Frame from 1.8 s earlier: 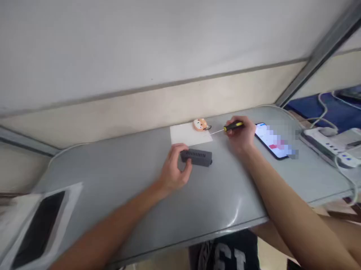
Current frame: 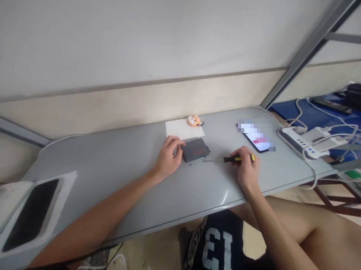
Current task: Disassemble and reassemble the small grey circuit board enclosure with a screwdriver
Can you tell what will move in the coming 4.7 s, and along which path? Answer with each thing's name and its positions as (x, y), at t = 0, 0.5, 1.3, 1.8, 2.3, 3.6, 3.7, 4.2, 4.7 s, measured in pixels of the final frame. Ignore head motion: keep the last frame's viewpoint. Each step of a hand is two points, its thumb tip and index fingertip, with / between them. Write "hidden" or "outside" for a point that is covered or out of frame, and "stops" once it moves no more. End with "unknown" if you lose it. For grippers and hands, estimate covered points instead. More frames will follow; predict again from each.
black and yellow screwdriver: (233, 159) (229, 157) (220, 162) (233, 156) (226, 158) (211, 140) (203, 134) (194, 135) (196, 134)
tiny black screw: (191, 165) (191, 165) (191, 165) (204, 158) hidden (174, 140) (174, 140) (174, 140) hidden
left hand: (179, 147)/(185, 147) (179, 148)/(186, 149) (178, 149)/(185, 150) (181, 150)/(186, 151) (196, 164)/(197, 158) (168, 140)/(172, 139) (168, 141)/(172, 140) (170, 142)/(176, 137) (174, 140)/(174, 141)
right hand: (239, 149)/(231, 157) (234, 147)/(229, 156) (224, 152)/(218, 161) (239, 146)/(233, 153) (232, 147)/(225, 156) (216, 135)/(210, 139) (204, 128)/(200, 134) (196, 128)/(193, 135) (198, 127)/(195, 134)

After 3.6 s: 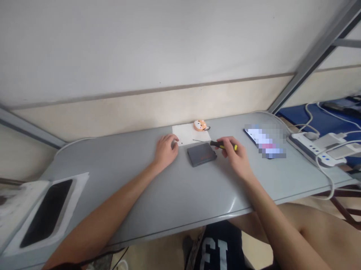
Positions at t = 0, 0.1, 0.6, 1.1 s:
black and yellow screwdriver: (219, 144) (211, 138) (201, 139) (203, 138)
right hand: (224, 139)/(217, 143) (211, 132)/(208, 138) (203, 132)/(200, 138) (205, 131)/(202, 138)

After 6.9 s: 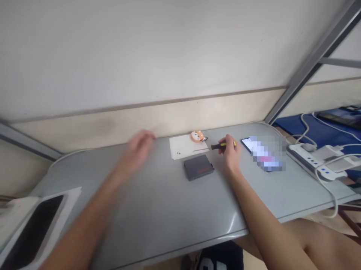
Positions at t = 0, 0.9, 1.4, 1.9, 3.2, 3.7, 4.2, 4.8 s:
black and yellow screwdriver: (220, 146) (219, 149) (223, 151) (222, 150) (219, 147) (219, 148) (236, 156) (224, 161)
grey enclosure cover: (199, 167) (195, 178) (188, 178) (201, 179) (202, 181) (202, 181) (206, 179) (206, 171)
left hand: (152, 137)/(155, 140) (191, 176)/(188, 178) (185, 171)/(190, 171) (198, 173)/(196, 168) (174, 151)/(174, 153) (172, 148)/(176, 149) (205, 187)/(207, 174) (196, 168)/(203, 162)
right hand: (227, 135)/(219, 144) (224, 137)/(220, 148) (229, 139)/(224, 148) (230, 140)/(223, 148) (226, 138)/(219, 145) (227, 138)/(220, 146) (237, 142)/(237, 153) (228, 146)/(228, 157)

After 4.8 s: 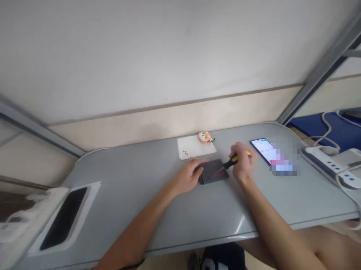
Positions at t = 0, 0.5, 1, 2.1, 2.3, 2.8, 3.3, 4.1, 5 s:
black and yellow screwdriver: (231, 162) (227, 162) (228, 159) (219, 156) (212, 149) (212, 145) stops
grey enclosure cover: (214, 171) (220, 169) (224, 165) (221, 167) stops
left hand: (204, 168)/(210, 163) (197, 168)/(205, 161) (199, 168)/(205, 161) (202, 177)/(205, 170) stops
right hand: (236, 147)/(236, 159) (229, 149)/(227, 162) (236, 145)/(231, 157) (221, 147)/(223, 147) (215, 141)/(211, 143) (215, 131)/(215, 138) (220, 126)/(217, 136) (220, 125)/(215, 136) (221, 126)/(219, 136)

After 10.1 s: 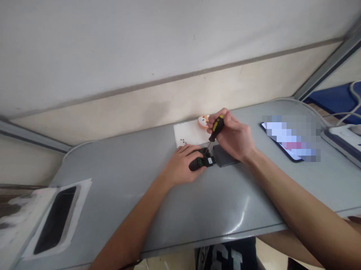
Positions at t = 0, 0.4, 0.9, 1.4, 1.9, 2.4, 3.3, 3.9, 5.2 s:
right hand: (226, 106)/(223, 121) (231, 105)/(224, 120) (226, 108)/(223, 123) (227, 106)/(218, 115) (228, 104)/(221, 120) (225, 109)/(222, 122) (233, 102)/(223, 118) (235, 102)/(223, 118) (227, 107)/(224, 120)

